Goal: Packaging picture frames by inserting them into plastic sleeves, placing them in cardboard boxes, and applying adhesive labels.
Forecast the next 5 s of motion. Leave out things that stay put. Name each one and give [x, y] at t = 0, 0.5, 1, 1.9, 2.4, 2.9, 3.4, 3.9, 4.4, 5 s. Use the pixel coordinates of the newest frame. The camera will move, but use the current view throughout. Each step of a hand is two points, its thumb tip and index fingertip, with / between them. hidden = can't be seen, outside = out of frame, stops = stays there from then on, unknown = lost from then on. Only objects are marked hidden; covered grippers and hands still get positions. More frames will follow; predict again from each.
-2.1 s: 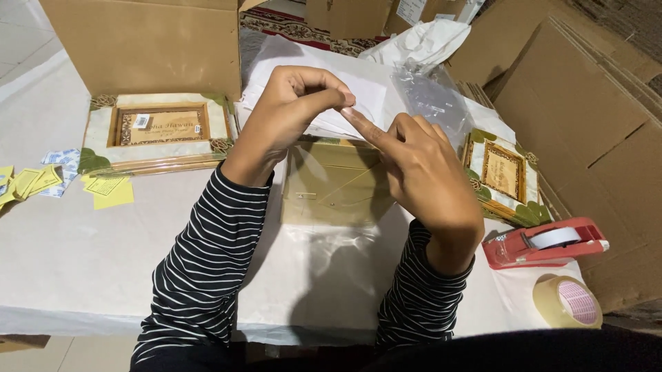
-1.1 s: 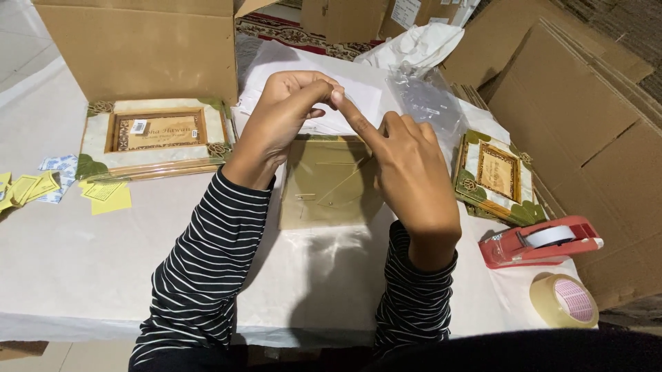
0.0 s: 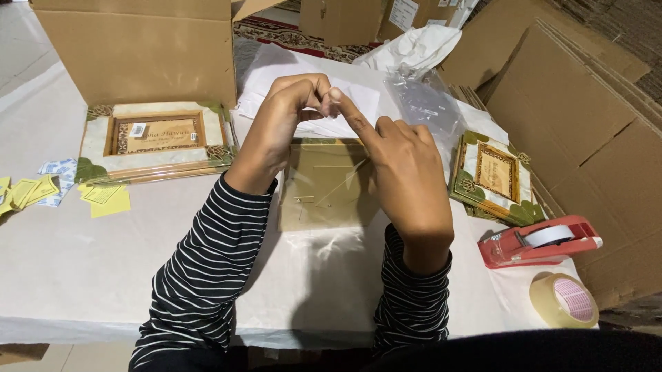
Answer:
small piece of clear tape: [333, 96] [351, 92] [354, 88] [359, 77] [374, 70] [382, 69] [387, 63] [417, 56] [406, 56] [419, 48]
left hand: [319, 100]/[323, 114] [315, 60]/[333, 100] [348, 96]/[325, 106] [328, 104]/[330, 102] [353, 152]/[341, 99] [353, 146]/[345, 140] [352, 133]/[356, 142] [350, 133]/[354, 138] [348, 132]/[354, 138] [352, 136]/[360, 139]
right hand: [380, 157]/[341, 95] [379, 156]/[362, 82] [380, 152]/[364, 76] [372, 149]/[368, 80] [372, 156]/[378, 72] [373, 162]/[387, 73] [371, 141]/[390, 68] [385, 140]/[418, 58] [385, 136]/[409, 57] [381, 135]/[423, 48]

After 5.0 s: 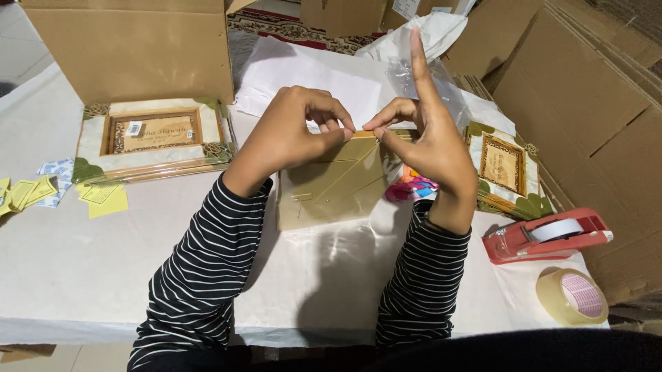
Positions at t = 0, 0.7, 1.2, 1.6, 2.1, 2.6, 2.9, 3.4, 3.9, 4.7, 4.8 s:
small piece of clear tape: [414, 35] [366, 83] [358, 125] [352, 121] hidden hidden hidden hidden hidden hidden hidden
left hand: [347, 130]/[354, 133] [345, 131]/[343, 131] [349, 142]/[347, 140] stops
right hand: [376, 129]/[418, 35] [369, 125]/[368, 70] [363, 126]/[355, 123] [364, 134]/[352, 122] [368, 112]/[366, 109] [383, 110]/[401, 139] [383, 113]/[410, 142] [382, 113]/[398, 131] [390, 111]/[411, 142] [396, 107]/[409, 90] [386, 118]/[390, 94]

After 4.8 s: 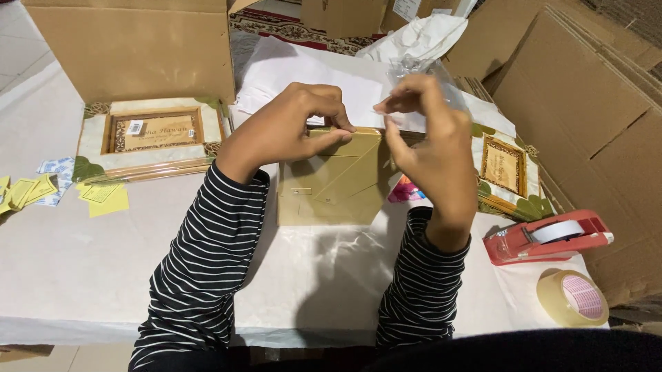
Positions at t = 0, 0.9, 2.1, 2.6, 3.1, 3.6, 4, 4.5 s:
picture frame in clear plastic sleeve: [339, 178] [336, 178] [335, 178] [333, 180] [332, 181] [331, 180] [327, 171] [322, 158]
left hand: [354, 137]/[348, 136] [353, 136]/[347, 137] [353, 133]/[351, 126] [352, 141]/[368, 135] [352, 141]/[368, 142] [349, 134]/[365, 128] [341, 122]/[357, 115] [312, 100]/[326, 92]
right hand: [390, 117]/[395, 94] [381, 129]/[367, 99] [372, 137]/[371, 113] [372, 138]/[380, 109] [377, 143]/[383, 145] [370, 152]/[374, 151] [360, 137]/[367, 131] [353, 134]/[357, 112]

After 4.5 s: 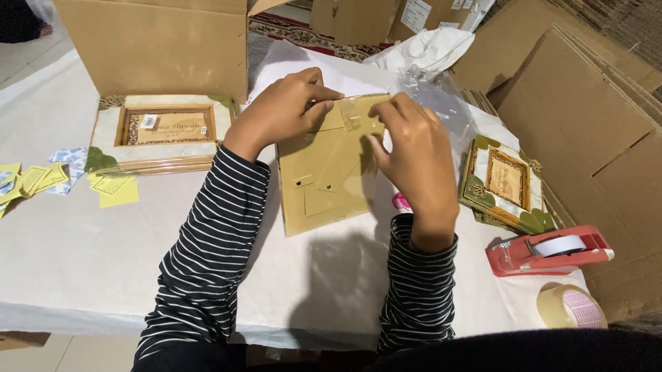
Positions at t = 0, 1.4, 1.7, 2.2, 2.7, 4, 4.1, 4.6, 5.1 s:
picture frame in clear plastic sleeve: [336, 161] [340, 170] [338, 175] [344, 183] [351, 186] [352, 184] [341, 168] [127, 42] [72, 29]
left hand: [330, 104]/[343, 97] [339, 118]/[356, 116] [346, 125]/[367, 123] [358, 137]/[373, 130] [363, 146]/[376, 139] [370, 161]/[344, 145] [352, 146]/[322, 130] [111, 18]/[69, 52] [92, 25]/[62, 10]
right hand: [369, 139]/[375, 118] [362, 153]/[359, 141] [360, 135]/[379, 125] [362, 164]/[382, 144] [381, 143]/[376, 146] [383, 166]/[412, 86] [385, 156]/[417, 84] [379, 151]/[401, 92] [366, 153]/[382, 99]

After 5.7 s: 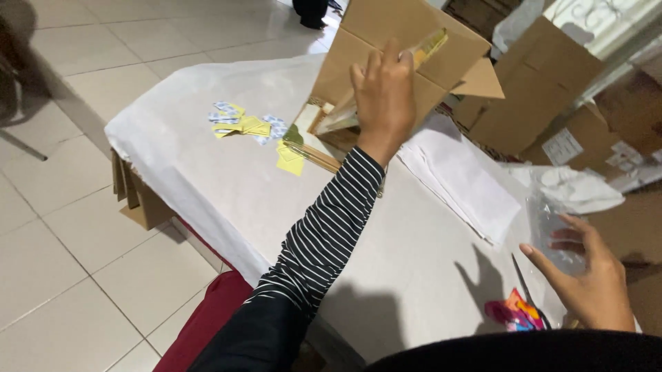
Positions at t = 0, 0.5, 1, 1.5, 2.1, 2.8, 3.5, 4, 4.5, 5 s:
picture frame in clear plastic sleeve: [378, 88] [352, 92] [355, 139] [352, 141] [356, 135] [383, 77] [476, 261] [461, 260] [459, 259] [452, 261]
left hand: [394, 78]/[408, 61] [381, 73]/[395, 58] [422, 151]/[423, 152] [408, 167]/[409, 161] [418, 138]/[425, 145] [362, 53]/[361, 25] [515, 237]/[533, 231] [453, 205]/[471, 205] [469, 205]/[472, 211] [463, 222]/[475, 213]
right hand: [526, 253]/[562, 218] [533, 259]/[568, 223] [534, 265]/[566, 228] [537, 266]/[570, 229] [538, 268]/[569, 231] [532, 264]/[562, 231] [526, 247]/[553, 222] [517, 253]/[513, 228] [498, 237]/[495, 220] [494, 238]/[495, 226]

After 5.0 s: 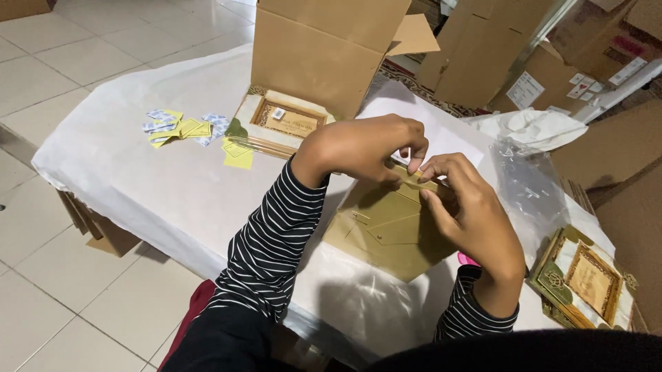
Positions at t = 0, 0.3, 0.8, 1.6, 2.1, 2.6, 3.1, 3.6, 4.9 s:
left hand: [398, 181]/[407, 169] [397, 174]/[399, 175] [398, 127]/[405, 119] [203, 141]/[201, 135] [203, 134]/[205, 134] [189, 137]/[188, 128] [184, 137]/[185, 130] [175, 139]/[176, 120] [187, 126]/[188, 125]
right hand: [425, 189]/[424, 178] [424, 184]/[422, 174] [428, 183]/[425, 187] [427, 186]/[421, 185] [425, 189]/[420, 194] [425, 191]/[422, 198] [427, 192]/[422, 196] [427, 192]/[423, 196] [426, 190]/[421, 192]

